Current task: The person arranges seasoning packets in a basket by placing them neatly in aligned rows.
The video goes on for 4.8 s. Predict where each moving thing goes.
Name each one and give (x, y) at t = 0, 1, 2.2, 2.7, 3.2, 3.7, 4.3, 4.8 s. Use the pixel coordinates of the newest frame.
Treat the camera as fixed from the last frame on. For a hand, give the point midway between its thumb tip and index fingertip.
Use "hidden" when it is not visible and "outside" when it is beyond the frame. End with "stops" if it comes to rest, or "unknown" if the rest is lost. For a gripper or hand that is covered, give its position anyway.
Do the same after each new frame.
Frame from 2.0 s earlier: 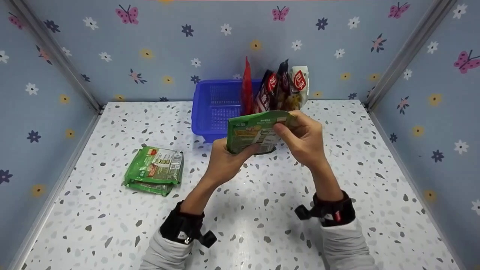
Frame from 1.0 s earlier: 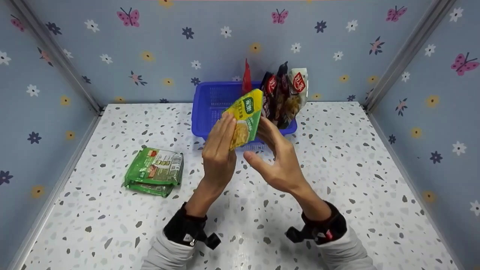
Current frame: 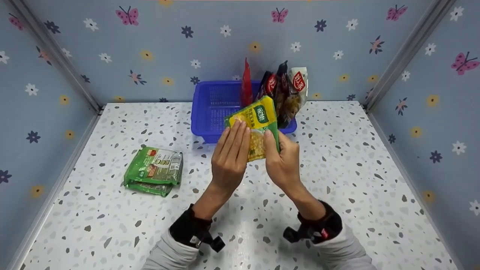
yellow and green corn soup packet: (253, 129) (283, 113) (284, 113) (277, 112) (263, 104) (249, 96) (239, 102) (240, 102)
left hand: (241, 129) (242, 129) (214, 129) stops
right hand: (258, 132) (286, 116) (286, 113) (279, 112) (265, 102) (248, 94) (235, 98) (235, 105)

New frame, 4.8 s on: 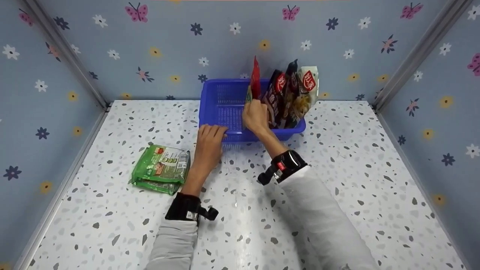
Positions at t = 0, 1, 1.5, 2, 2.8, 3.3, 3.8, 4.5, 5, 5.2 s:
left hand: (221, 128) (221, 128) (221, 127) (221, 128) (221, 128) (221, 128) (221, 127) (183, 134) (162, 142) (160, 146)
right hand: (243, 104) (244, 110) (242, 109) (249, 110) (251, 128) stops

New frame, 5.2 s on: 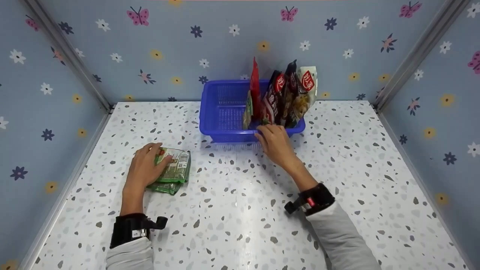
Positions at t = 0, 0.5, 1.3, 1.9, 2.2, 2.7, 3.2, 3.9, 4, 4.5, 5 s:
green and brown soup packet: (164, 166) (165, 166) (168, 163) (173, 162) (175, 157) (197, 156) (225, 157) (242, 166) stops
left hand: (161, 146) (156, 146) (155, 142) (164, 138) (168, 136) (192, 136) (222, 139) (240, 151) (241, 152) (242, 152) (241, 148)
right hand: (251, 128) (251, 128) (251, 128) (251, 128) (250, 128) (250, 127) (254, 121) (241, 154) (240, 156) (241, 158) (243, 153)

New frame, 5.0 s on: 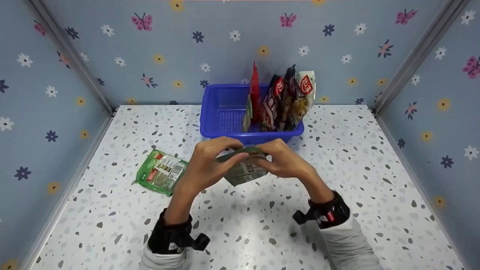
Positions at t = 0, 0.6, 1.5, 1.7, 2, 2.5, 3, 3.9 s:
green and brown soup packet: (243, 164) (254, 142) (259, 138) (259, 138) (259, 138) (259, 138) (244, 127) (249, 133)
left hand: (240, 149) (237, 135) (252, 146) (252, 146) (251, 145) (249, 144) (236, 133) (227, 139)
right hand: (242, 155) (257, 134) (261, 131) (261, 131) (261, 130) (260, 129) (262, 119) (245, 138)

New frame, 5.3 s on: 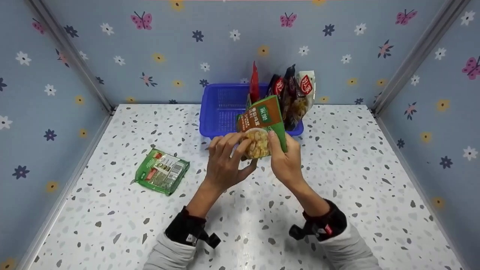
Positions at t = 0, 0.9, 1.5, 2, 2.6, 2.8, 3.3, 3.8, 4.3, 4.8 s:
green and brown soup packet: (260, 127) (282, 116) (280, 116) (272, 114) (251, 101) (243, 99) (232, 106) (230, 109) (232, 108) (237, 108)
left hand: (248, 147) (220, 132) stops
right hand: (263, 135) (283, 121) (280, 122) (271, 118) (251, 98) (242, 98) (227, 103) (225, 110) (227, 113) (227, 116)

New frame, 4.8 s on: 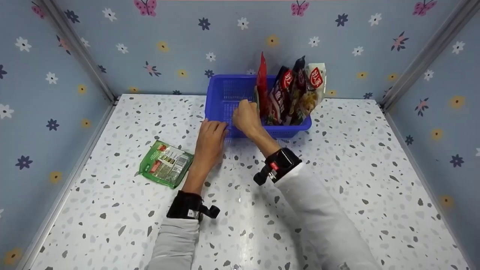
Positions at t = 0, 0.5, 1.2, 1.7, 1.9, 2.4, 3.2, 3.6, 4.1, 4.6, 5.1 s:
left hand: (222, 124) (222, 123) (222, 124) (222, 123) (222, 123) (222, 124) (203, 126) (173, 129) (152, 136) (154, 143) (154, 143)
right hand: (233, 108) (239, 110) (244, 110) (250, 120) (253, 123) stops

